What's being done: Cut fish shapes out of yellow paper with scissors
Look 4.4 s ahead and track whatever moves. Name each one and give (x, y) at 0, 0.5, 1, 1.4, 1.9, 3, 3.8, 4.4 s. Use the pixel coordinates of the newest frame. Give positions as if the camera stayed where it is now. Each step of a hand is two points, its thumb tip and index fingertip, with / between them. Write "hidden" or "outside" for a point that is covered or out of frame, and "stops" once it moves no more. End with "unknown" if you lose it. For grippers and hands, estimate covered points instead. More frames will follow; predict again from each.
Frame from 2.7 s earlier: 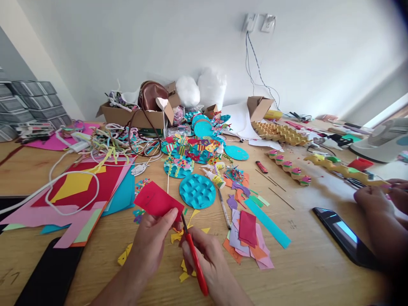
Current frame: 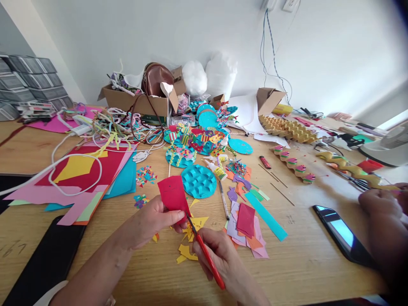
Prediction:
red-handled scissors: (205, 251) (207, 252) (206, 252) (207, 253) (207, 253) (206, 253) (204, 246) (202, 243)
left hand: (186, 215)/(188, 217) (186, 216)/(187, 220) (187, 216)/(188, 221) (188, 218)/(188, 223) (187, 216)/(188, 222) (187, 211)/(184, 220) (195, 203)/(188, 208) (194, 204)/(186, 211)
right hand: (188, 240)/(202, 260) (192, 241)/(207, 260) (190, 241)/(205, 261) (190, 244)/(207, 261) (192, 242)/(208, 260) (193, 241)/(205, 260) (196, 231)/(186, 248) (195, 229)/(184, 243)

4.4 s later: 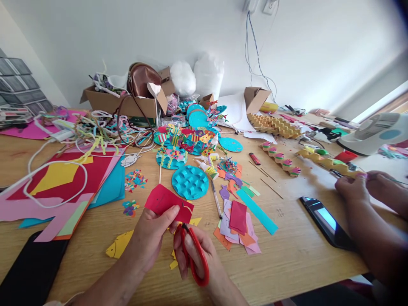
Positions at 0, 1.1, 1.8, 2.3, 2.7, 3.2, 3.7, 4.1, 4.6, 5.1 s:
red paper piece: (170, 203) (180, 211) (180, 211) (178, 209) (177, 204) (175, 205) (177, 207) (178, 208) stops
red-handled scissors: (193, 247) (198, 245) (198, 244) (198, 244) (199, 244) (203, 247) (205, 248) (206, 251) (207, 255) (207, 255)
left hand: (183, 207)/(175, 215) (194, 211)/(185, 228) (192, 213)/(186, 220) (190, 208)/(185, 216) (189, 206)/(185, 211) (189, 206)/(186, 207) (189, 208)/(186, 211) (189, 210)/(187, 214) (189, 216)/(193, 214) (189, 213)/(189, 214)
right hand: (185, 233)/(175, 248) (191, 231)/(178, 247) (191, 231)/(181, 247) (190, 230)/(181, 249) (191, 232)/(183, 251) (194, 235)/(190, 255) (196, 238)/(197, 259) (196, 241)/(204, 264) (191, 247)/(206, 267) (191, 245)/(207, 264)

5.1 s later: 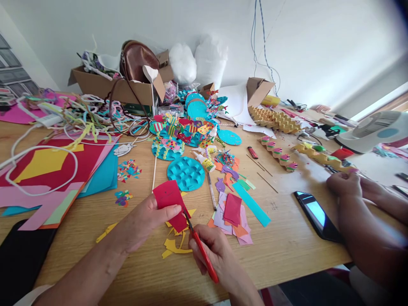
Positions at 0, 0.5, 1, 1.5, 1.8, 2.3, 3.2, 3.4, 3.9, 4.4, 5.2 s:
red paper piece: (171, 202) (173, 200) (176, 204) (178, 205) (178, 205) (178, 205) (180, 208) (182, 208) (185, 209) (182, 203) (177, 199)
left hand: (182, 204)/(182, 206) (187, 201)/(179, 207) (187, 201)/(183, 210) (192, 203)/(187, 222) (192, 203)/(188, 223) (192, 204)/(187, 218) (191, 208)/(187, 238) (190, 209)/(189, 239) (193, 209)/(192, 239) (190, 204)/(186, 213) (188, 200)/(186, 203)
right hand: (184, 236)/(199, 254) (190, 231)/(181, 249) (190, 229)/(177, 243) (190, 228)/(178, 240) (191, 226)/(179, 239) (189, 228)/(179, 243) (191, 227)/(181, 244) (192, 225)/(182, 245) (194, 226)/(184, 247) (192, 226)/(183, 245) (189, 226)/(189, 247)

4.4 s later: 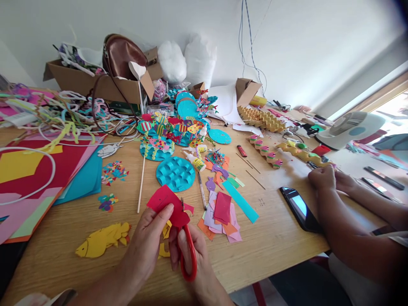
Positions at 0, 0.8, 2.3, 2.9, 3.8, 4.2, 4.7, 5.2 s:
red paper piece: (169, 205) (163, 202) stops
left hand: (177, 206)/(173, 216) (175, 202)/(173, 205) (173, 202)/(173, 203) (175, 202)/(175, 202) (173, 200)/(171, 200) stops
right hand: (179, 229)/(171, 248) (176, 229)/(177, 250) (171, 230)/(179, 251) (172, 229)/(180, 251) (174, 235)/(179, 255) stops

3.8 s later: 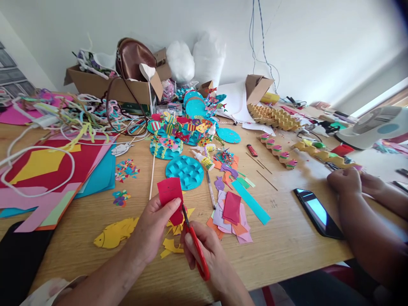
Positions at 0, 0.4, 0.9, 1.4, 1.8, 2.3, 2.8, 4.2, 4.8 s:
red paper piece: (171, 200) (173, 201) (173, 201) (172, 201) (172, 201) (174, 202) (176, 204) (176, 210) (175, 211)
left hand: (183, 198)/(182, 198) (185, 199)/(183, 200) (184, 200)/(183, 200) (183, 199)/(183, 200) (183, 199)/(183, 203) (183, 200)/(185, 201) (187, 202)/(183, 209) (185, 205)/(183, 210) (184, 206)/(182, 212)

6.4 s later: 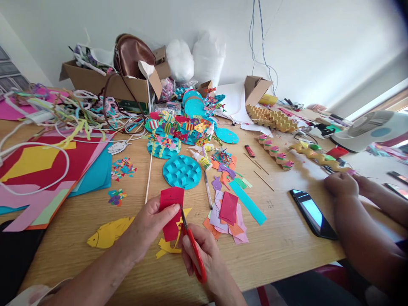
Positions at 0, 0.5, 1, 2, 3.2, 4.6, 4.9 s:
red paper piece: (171, 214) (171, 216) (169, 217) (156, 214) (151, 214) (157, 217) (157, 218)
red-handled scissors: (193, 241) (191, 242) (191, 244) (179, 237) stops
left hand: (180, 204)/(179, 211) (178, 204)/(181, 207) (178, 205)/(180, 209) (165, 201)/(168, 200) (162, 202)/(164, 205) (164, 200)/(171, 201) (164, 200)/(171, 202)
right hand: (183, 232)/(187, 254) (182, 233)/(186, 255) (180, 233)/(183, 254) (162, 228)/(177, 247) (163, 230)/(182, 245) (163, 222)/(173, 245) (165, 224)/(175, 247)

